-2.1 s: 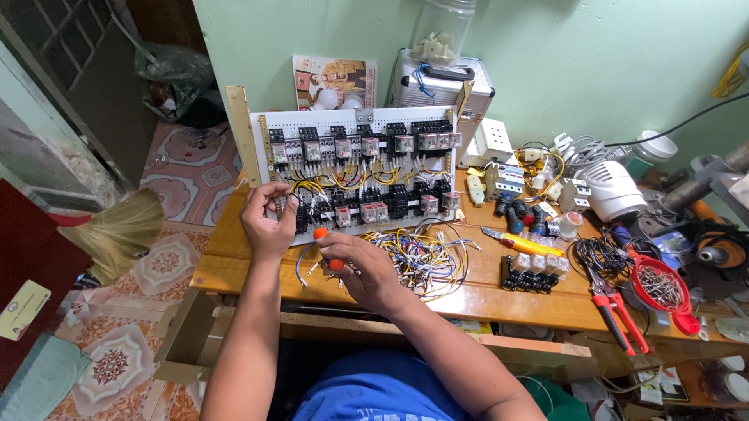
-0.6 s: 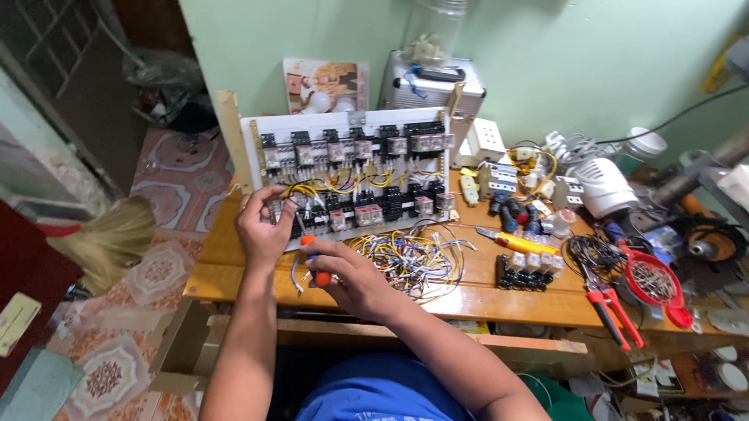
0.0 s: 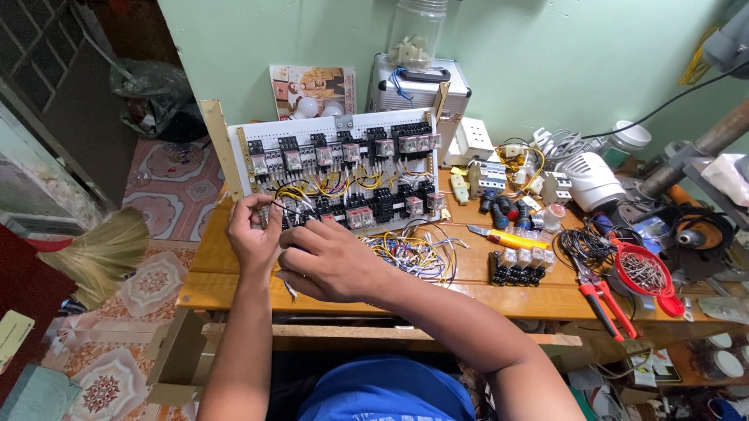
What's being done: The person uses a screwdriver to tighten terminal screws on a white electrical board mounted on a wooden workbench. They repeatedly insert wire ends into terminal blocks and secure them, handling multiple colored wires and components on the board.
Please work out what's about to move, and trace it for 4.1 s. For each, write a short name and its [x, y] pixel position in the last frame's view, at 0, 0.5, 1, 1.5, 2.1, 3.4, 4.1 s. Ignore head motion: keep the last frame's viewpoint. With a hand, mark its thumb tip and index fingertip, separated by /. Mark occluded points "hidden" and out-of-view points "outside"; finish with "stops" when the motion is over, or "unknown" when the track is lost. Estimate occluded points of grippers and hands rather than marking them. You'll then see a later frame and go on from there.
short black wire with white ends: [279, 200] [279, 198] [282, 189] [286, 186] [284, 185] [282, 191] [282, 206]
left hand: [274, 203]/[267, 201] [273, 201]/[278, 206] [275, 203]/[275, 197] [284, 202]/[282, 198] [284, 201]/[281, 202] [284, 204]/[282, 206] [281, 209]/[274, 205]

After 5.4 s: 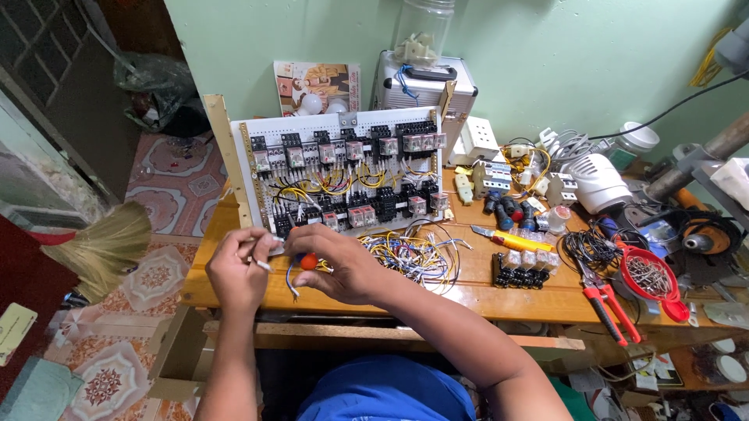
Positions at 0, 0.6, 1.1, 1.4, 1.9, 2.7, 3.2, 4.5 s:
orange and blue screwdriver: [304, 258] [299, 258] [293, 261] [296, 264] [299, 263] [313, 246] [295, 250] [283, 267]
left hand: [267, 238]/[263, 235] [316, 291]/[318, 295] [315, 302]/[311, 296] [281, 298]/[283, 246] [309, 281]/[309, 270] [280, 244]/[273, 274] [506, 420]/outside outside
right hand: [292, 281]/[286, 252] [304, 270]/[285, 251] [290, 273]/[277, 254] [287, 279]/[281, 255] [289, 281]/[285, 257] [302, 270]/[301, 232] [292, 270]/[283, 238] [282, 284]/[268, 258]

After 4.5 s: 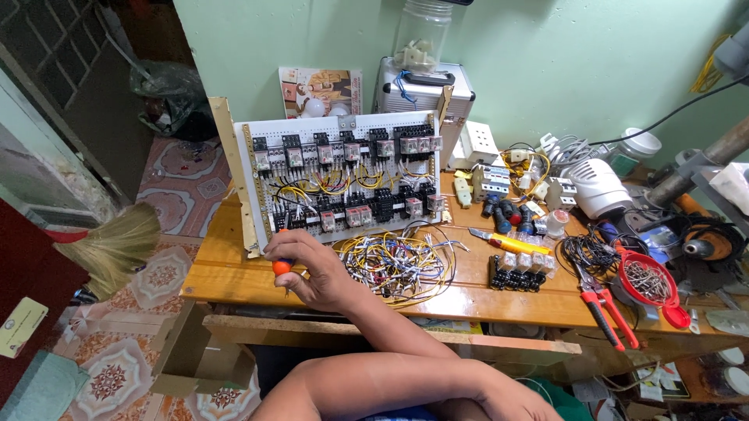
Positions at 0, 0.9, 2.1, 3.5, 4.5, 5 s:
orange and blue screwdriver: [282, 265] [292, 254] [278, 227] [282, 236] [279, 262] [276, 268]
left hand: outside [354, 397]/[354, 384] [272, 194]/[265, 189] [263, 203]/[262, 203] [270, 199]/[266, 201] [269, 194]/[268, 196]
right hand: [280, 282]/[268, 256] [283, 281]/[294, 257] [270, 263]/[275, 252] [282, 257]/[265, 243] [270, 277]/[262, 258] [267, 283]/[260, 260]

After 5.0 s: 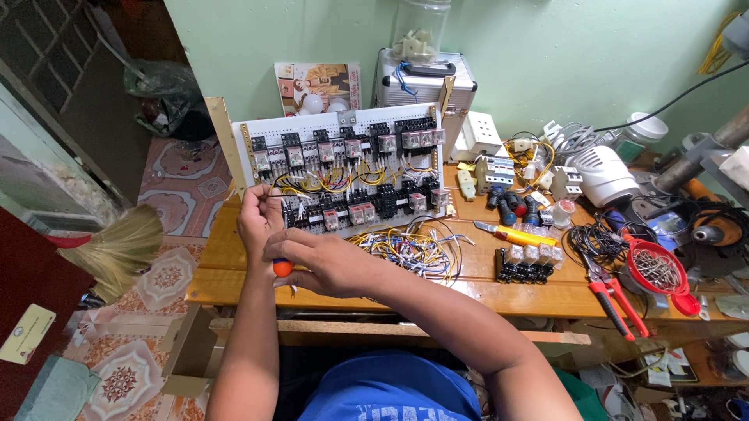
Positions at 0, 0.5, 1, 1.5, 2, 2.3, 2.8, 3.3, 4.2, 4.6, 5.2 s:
orange and blue screwdriver: [282, 265] [287, 263] [289, 263] [292, 255] [290, 245] [290, 248] [290, 254] [283, 257] [291, 252] stops
short black wire with white ends: [276, 195] [273, 200] [274, 201] hidden hidden hidden hidden [276, 192] [276, 190] [267, 181] [272, 181]
left hand: [271, 192]/[271, 193] [265, 200]/[273, 201] [266, 212]/[259, 194] [237, 295]/[240, 278] [320, 287]/[323, 283] [283, 279]/[284, 254] [326, 247]/[308, 242] [276, 197]/[268, 190] [268, 197]/[267, 196] [260, 198]/[256, 199] [269, 199]/[270, 192]
right hand: [274, 282]/[266, 258] [279, 284]/[267, 254] [279, 285]/[277, 251] [289, 275]/[280, 250] [286, 258]/[268, 236] [286, 260]/[269, 239] [289, 266]/[274, 249] [281, 266]/[269, 250] [283, 264]/[277, 247] [282, 263]/[274, 248] [285, 267]/[281, 247]

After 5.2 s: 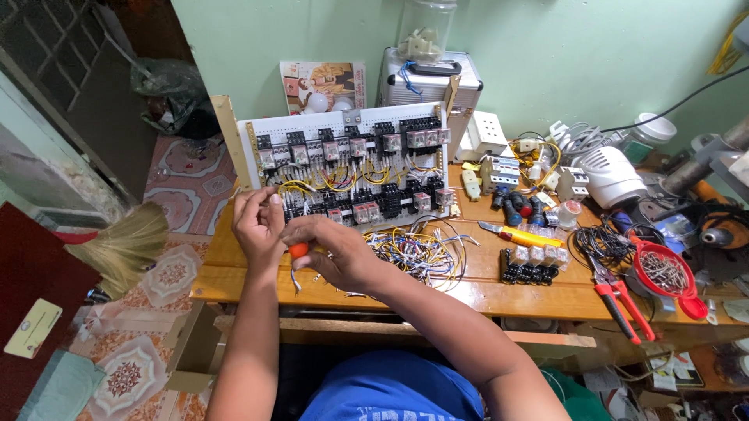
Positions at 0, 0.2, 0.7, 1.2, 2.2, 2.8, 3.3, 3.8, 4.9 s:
orange and blue screwdriver: [298, 248] [295, 254] [294, 258] [290, 263] [280, 247] [275, 253] [270, 258] [269, 244] [292, 246]
left hand: [275, 197]/[276, 190] [274, 197]/[276, 193] [272, 195]/[276, 194] [274, 195]/[277, 194] [281, 196]/[280, 196] [261, 208]/[260, 204] [224, 285]/[228, 282] [331, 285]/[326, 295] [300, 248]/[291, 245]
right hand: [291, 264]/[287, 245] [291, 284]/[284, 267] [289, 292]/[282, 273] [290, 297]/[281, 281] [274, 259]/[263, 249] [276, 258]/[263, 253] [269, 273]/[257, 253] [274, 258]/[256, 238] [280, 266]/[277, 237]

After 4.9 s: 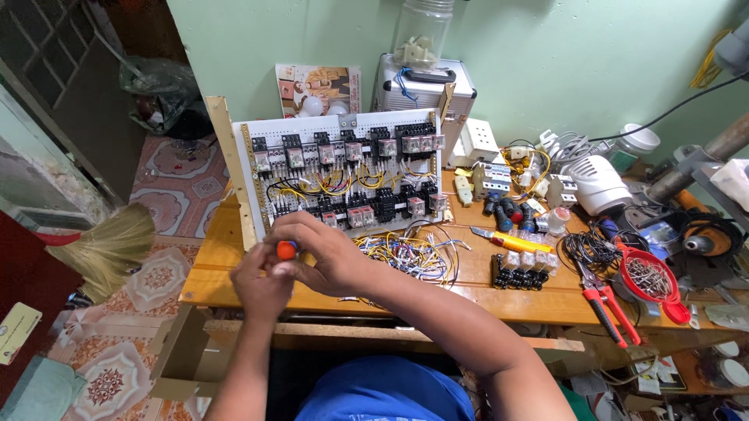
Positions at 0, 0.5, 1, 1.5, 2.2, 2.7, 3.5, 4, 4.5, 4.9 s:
orange and blue screwdriver: [286, 249] [288, 251] [294, 251] [286, 258] [278, 262] [279, 265] hidden hidden [257, 242] hidden
short black wire with white ends: [274, 185] [270, 186] [272, 189] [272, 190] [265, 193] [266, 191] [270, 192] [269, 192] [264, 191] [233, 185]
left hand: [292, 251]/[283, 248] [266, 198]/[259, 195] [272, 198]/[269, 203] [272, 201]/[269, 208] [262, 202]/[266, 211] [262, 202]/[265, 213] [271, 204]/[268, 209] [271, 204]/[268, 210] [271, 204]/[269, 210] [240, 214]/[246, 219]
right hand: [273, 269]/[269, 240] [272, 276]/[277, 239] [272, 276]/[274, 245] [279, 273]/[272, 252] [279, 311]/[267, 291] [279, 311]/[271, 292] [260, 265]/[264, 255] [263, 253]/[263, 246] [264, 259]/[257, 249] [263, 266]/[252, 256]

